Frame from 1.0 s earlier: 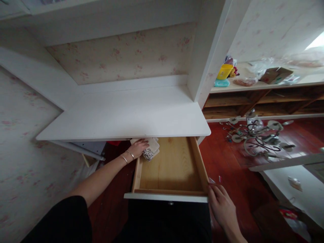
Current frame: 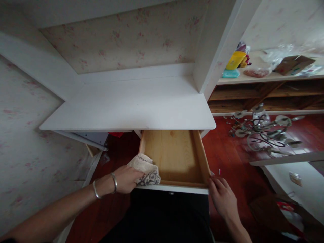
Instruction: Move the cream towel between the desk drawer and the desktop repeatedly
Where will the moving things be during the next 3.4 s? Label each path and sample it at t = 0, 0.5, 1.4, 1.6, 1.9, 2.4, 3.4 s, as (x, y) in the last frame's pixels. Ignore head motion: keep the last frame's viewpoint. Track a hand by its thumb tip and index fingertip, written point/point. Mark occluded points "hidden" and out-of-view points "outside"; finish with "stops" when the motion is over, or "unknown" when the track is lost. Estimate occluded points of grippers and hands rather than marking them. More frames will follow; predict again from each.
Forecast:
cream patterned towel: (145, 169) (190, 178) (209, 168) (203, 162) (193, 143) (189, 134) (131, 166)
wooden drawer with white front: (172, 161) (172, 161) (172, 161) (172, 161) (172, 161) (172, 161) (174, 147)
left hand: (136, 183)/(142, 181) (193, 192)/(189, 188) (212, 185)/(226, 178) (211, 177)/(221, 175) (195, 150)/(205, 148) (193, 132)/(196, 129) (122, 164)/(120, 157)
right hand: (211, 181)/(208, 181) (213, 181)/(207, 179) (227, 188)/(219, 192) (226, 185)/(220, 186) (223, 183)/(216, 186) (224, 183)/(216, 189) (200, 163)/(216, 153)

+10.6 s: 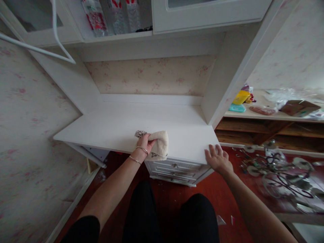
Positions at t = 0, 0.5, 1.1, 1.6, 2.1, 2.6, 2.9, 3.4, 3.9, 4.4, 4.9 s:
cream patterned towel: (156, 144) (157, 136) (156, 133) (156, 135) stops
left hand: (150, 134)/(149, 133) (161, 130)/(161, 129) (167, 141)/(167, 135) (147, 133)/(145, 136) (146, 133)/(147, 134) (141, 137)/(140, 140) (142, 141)/(141, 137) (126, 137)/(126, 137) (130, 137)/(128, 135) stops
right hand: (206, 153)/(206, 146) (206, 152)/(208, 145) (208, 156)/(205, 152) (207, 151)/(211, 146) (165, 134)/(165, 140) (163, 140)/(164, 144) (163, 144)/(166, 143) (214, 148)/(218, 147) (218, 150)/(219, 151) (217, 150)/(218, 152) (218, 151)/(220, 150)

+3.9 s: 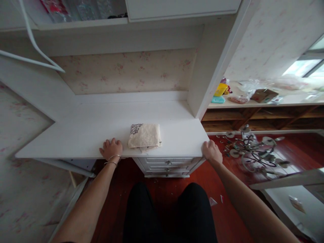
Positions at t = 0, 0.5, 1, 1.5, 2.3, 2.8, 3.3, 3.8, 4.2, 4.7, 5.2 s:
wooden drawer with white front: (168, 161) (168, 161) (168, 161) (168, 161) (168, 161) (168, 161) (168, 161) (168, 161) (170, 165) (175, 186) (177, 198)
left hand: (117, 141)/(116, 139) (117, 142)/(115, 139) (116, 142)/(115, 139) (116, 142)/(115, 139) (116, 141)/(115, 139) (118, 142)/(116, 139) (158, 168)/(160, 164) (171, 169)/(173, 163) (172, 174)/(173, 172) (177, 228)/(180, 215) outside

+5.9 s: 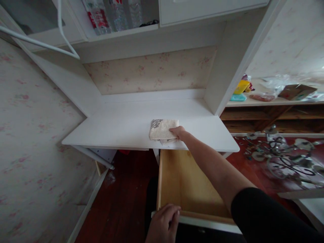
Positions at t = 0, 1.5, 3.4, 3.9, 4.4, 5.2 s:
cream patterned towel: (164, 130) (176, 168) (213, 203) (193, 194) (176, 187) hidden
left hand: (177, 212)/(183, 211) (177, 212)/(181, 212) (179, 210)/(181, 214) (178, 211)/(181, 215) (166, 205)/(171, 206) (167, 205)/(171, 207)
right hand: (169, 130)/(173, 131) (177, 185)/(168, 169) (219, 212)/(206, 211) unknown

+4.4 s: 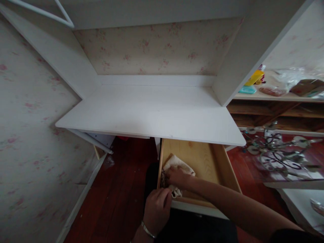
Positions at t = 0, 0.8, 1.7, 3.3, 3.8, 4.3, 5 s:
cream patterned towel: (176, 175) hidden (176, 184) hidden (192, 164) (190, 164) (177, 149)
left hand: (168, 194)/(172, 194) (169, 193)/(172, 195) (161, 190)/(165, 193) (163, 190)/(166, 192) stops

